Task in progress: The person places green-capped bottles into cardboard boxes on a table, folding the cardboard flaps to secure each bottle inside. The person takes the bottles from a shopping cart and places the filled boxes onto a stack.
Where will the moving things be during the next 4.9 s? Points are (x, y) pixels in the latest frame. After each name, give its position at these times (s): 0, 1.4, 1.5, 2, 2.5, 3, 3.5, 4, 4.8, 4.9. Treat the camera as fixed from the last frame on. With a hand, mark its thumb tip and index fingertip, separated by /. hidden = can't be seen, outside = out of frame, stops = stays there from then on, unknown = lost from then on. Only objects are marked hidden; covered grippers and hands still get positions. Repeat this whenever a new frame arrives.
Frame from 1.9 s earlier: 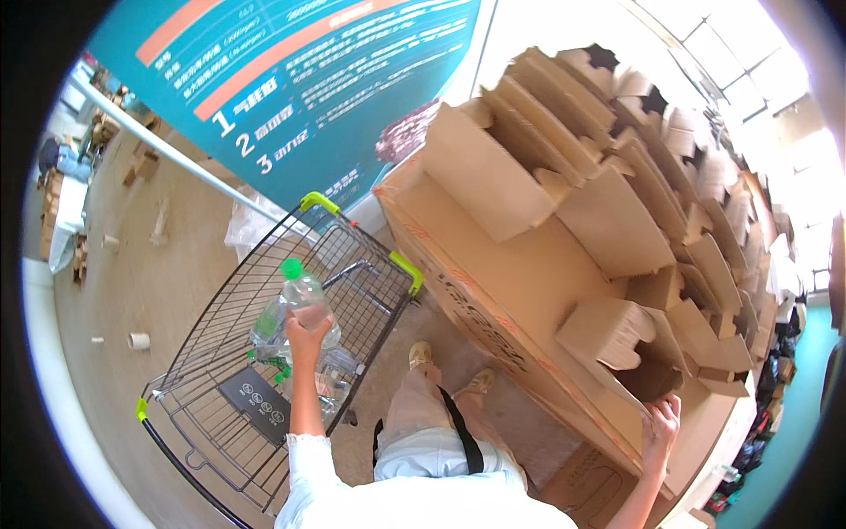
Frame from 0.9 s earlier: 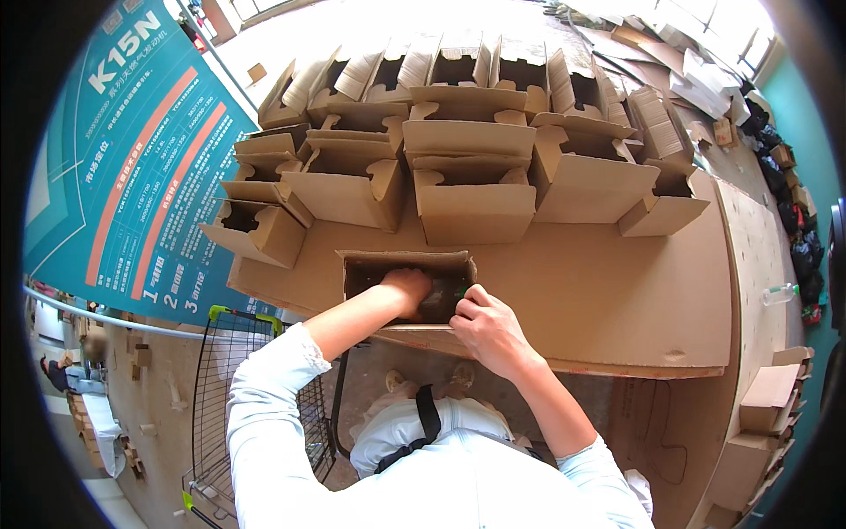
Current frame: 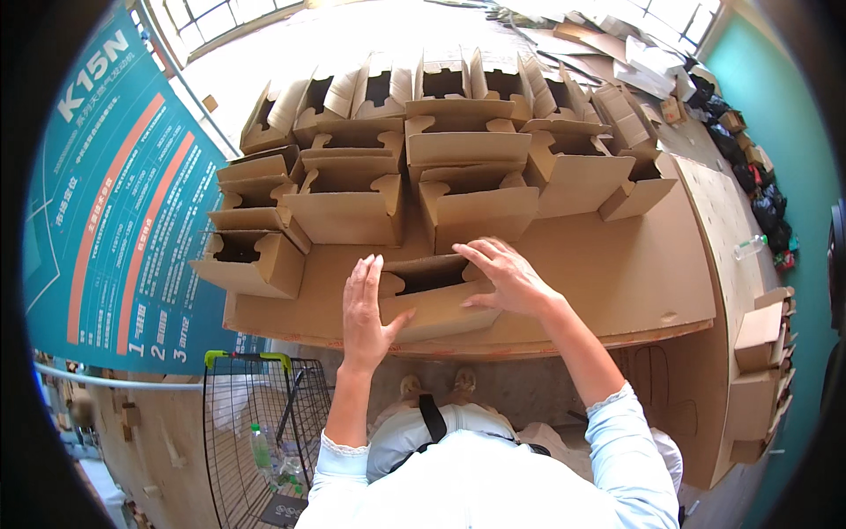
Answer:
cardboard box: (436, 296) (574, 221) (585, 222) stops
cardboard box: (761, 337) (761, 337) (761, 337) (758, 337) (755, 334) (680, 315) (450, 295) (455, 288) (526, 262) (531, 258)
left hand: (410, 309)/(379, 267) (527, 263)/(510, 232) (528, 267)/(511, 236) (529, 319)/(524, 288) (535, 318)/(536, 294) (528, 338)/(520, 300) (402, 346)/(375, 307) (384, 389)/(357, 363) (338, 472)/(334, 483) (338, 466)/(329, 482)
right hand: (471, 304)/(457, 249) (584, 231)/(575, 206) (603, 234)/(600, 208) (760, 333)/(776, 337) (760, 347)/(756, 354) (724, 356)/(717, 350) (520, 357)/(504, 338) (531, 336)/(499, 320) (613, 295)/(616, 280) (616, 296)/(621, 281)

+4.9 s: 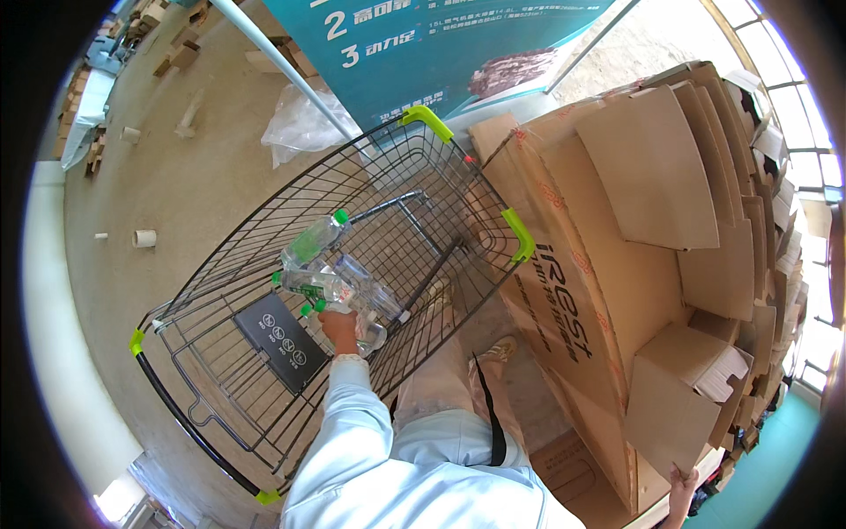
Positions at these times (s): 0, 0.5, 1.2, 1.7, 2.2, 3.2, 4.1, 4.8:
cardboard box: (683, 397) (678, 397) (702, 438) (706, 423) (708, 421) (688, 392) (706, 402) (705, 415)
green-capped clear bottle: (352, 324) (326, 323) (744, 465) (666, 386) (655, 390) hidden hidden hidden
green-capped clear bottle: (333, 335) (333, 335) hidden hidden hidden (332, 336) (303, 295) (702, 420)
left hand: (356, 311)/(328, 313) (329, 314)/(293, 311) (716, 475)/(767, 457) (666, 381)/(674, 371) (645, 396)/(643, 379) (346, 336)/(331, 336) (292, 298)/(294, 275) (687, 410)/(702, 386)
right hand: (675, 470)/(682, 466) (662, 471)/(680, 451) (661, 456)/(678, 447) (664, 450)/(668, 451) (666, 447)/(671, 449) (686, 460)/(692, 452) (676, 449)/(684, 447) (669, 452)/(674, 457)

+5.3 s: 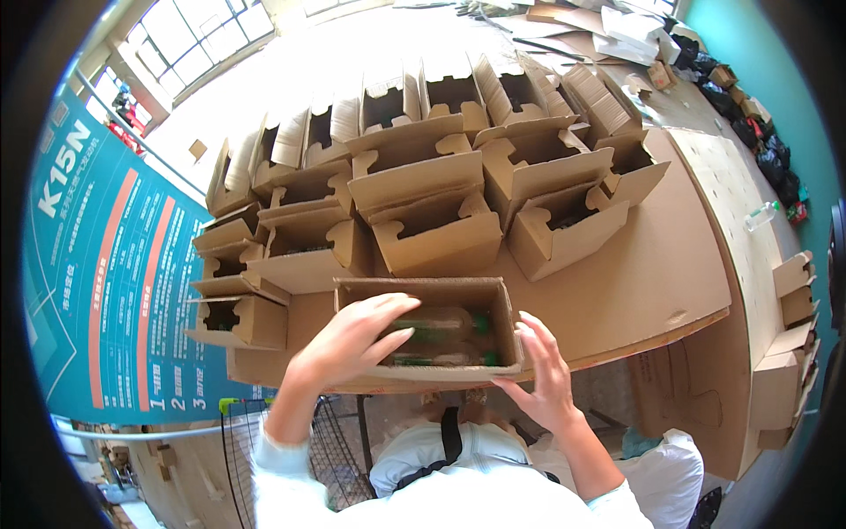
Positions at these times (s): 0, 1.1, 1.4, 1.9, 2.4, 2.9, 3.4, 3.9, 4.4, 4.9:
cardboard box: (426, 331) (370, 352) (391, 349) (423, 334) (625, 284) (654, 211) stops
cardboard box: (780, 386) (780, 386) (780, 386) (780, 386) (780, 386) (780, 386) (776, 378) (767, 391) (651, 389) (464, 364)
left hand: (404, 341)/(406, 308) (377, 360)/(347, 335) (374, 349)/(345, 309) (405, 379)/(401, 352) (564, 351)/(546, 296) (587, 267)/(573, 241) (576, 298)/(586, 274) (588, 312)/(594, 292) (504, 397)/(497, 355) (419, 417)/(379, 379)
right hand: (492, 378)/(511, 332) (451, 309)/(471, 243) (442, 365)/(457, 306) (482, 378)/(461, 309) (657, 292)/(639, 248) (676, 222)/(686, 193) (770, 387)/(784, 378) (773, 391)/(776, 394) (691, 424)/(681, 408) (449, 414)/(433, 386)

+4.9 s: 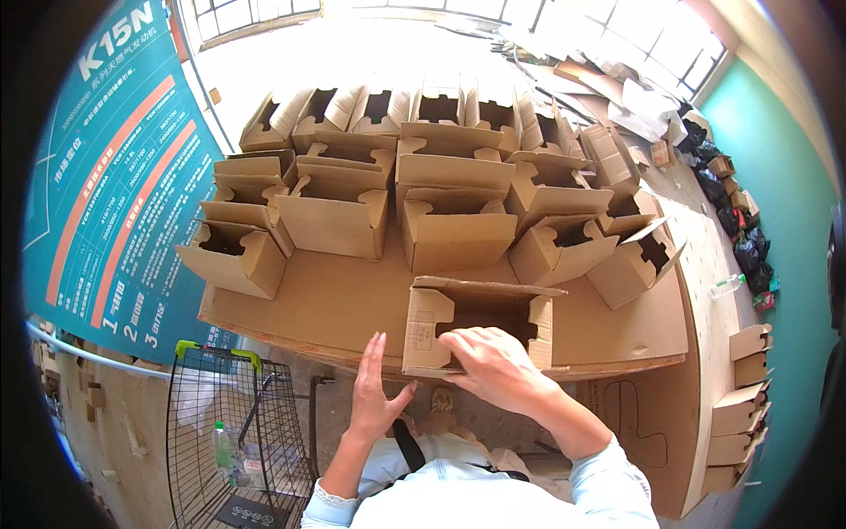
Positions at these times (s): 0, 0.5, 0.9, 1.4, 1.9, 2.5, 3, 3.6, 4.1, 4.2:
cardboard box: (478, 328) (489, 319) (457, 310) (426, 313) (456, 298) (412, 317) (434, 302) (429, 290) (413, 300) (400, 306)
green-capped clear bottle: hidden hidden hidden (254, 480) (270, 485) (210, 486) (411, 208) (430, 309) hidden hidden
left hand: (412, 383)/(385, 335) (457, 381)/(459, 345) (381, 378)/(358, 356) (251, 481)/(250, 485) (277, 475)/(276, 495) (217, 493)/(213, 486) (431, 272)/(422, 201) (413, 311)/(413, 304) (221, 341)/(222, 317) (195, 383)/(196, 369)
right hand: (452, 376)/(445, 345) (508, 374)/(498, 359) (515, 355)/(493, 347) (531, 310)/(524, 298) (578, 305)/(568, 290) (521, 341)/(505, 322) (492, 340)/(494, 330) (482, 346)/(483, 339) (500, 329)/(497, 316) (494, 321)/(489, 308)

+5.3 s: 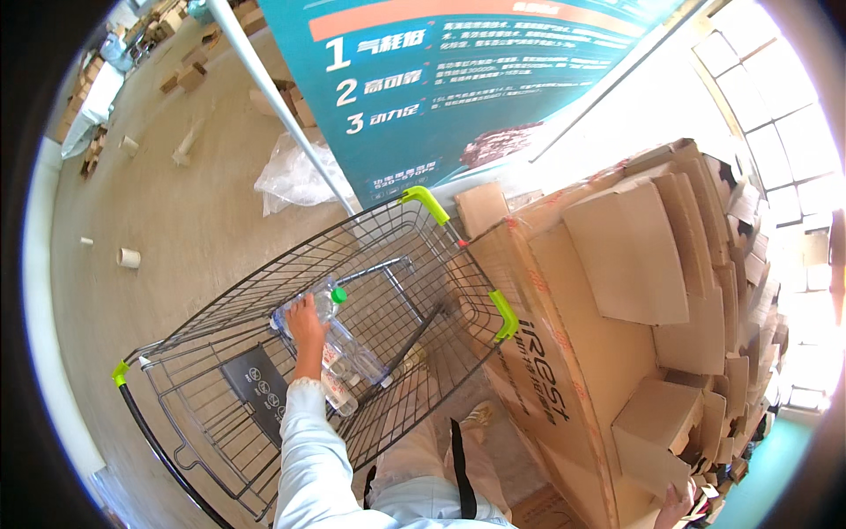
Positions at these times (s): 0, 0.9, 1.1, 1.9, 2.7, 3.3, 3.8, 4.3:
cardboard box: (668, 434) (681, 447) (683, 443) (681, 438) (664, 437) stops
green-capped clear bottle: (311, 307) (734, 431) (672, 437) (684, 434) hidden hidden hidden hidden
left hand: (325, 323)/(309, 296) (721, 459)/(748, 421) (662, 452)/(680, 424) (659, 434)/(684, 400) (709, 467)/(751, 424) (597, 444)/(623, 422) (600, 300)/(604, 285) (490, 210)/(494, 200)
right hand: (669, 487)/(684, 480) (657, 483)/(665, 481) (656, 484)/(662, 483) (665, 464)/(701, 458) (662, 452)/(679, 439) (625, 479)/(652, 472) (502, 499)/(505, 481) outside

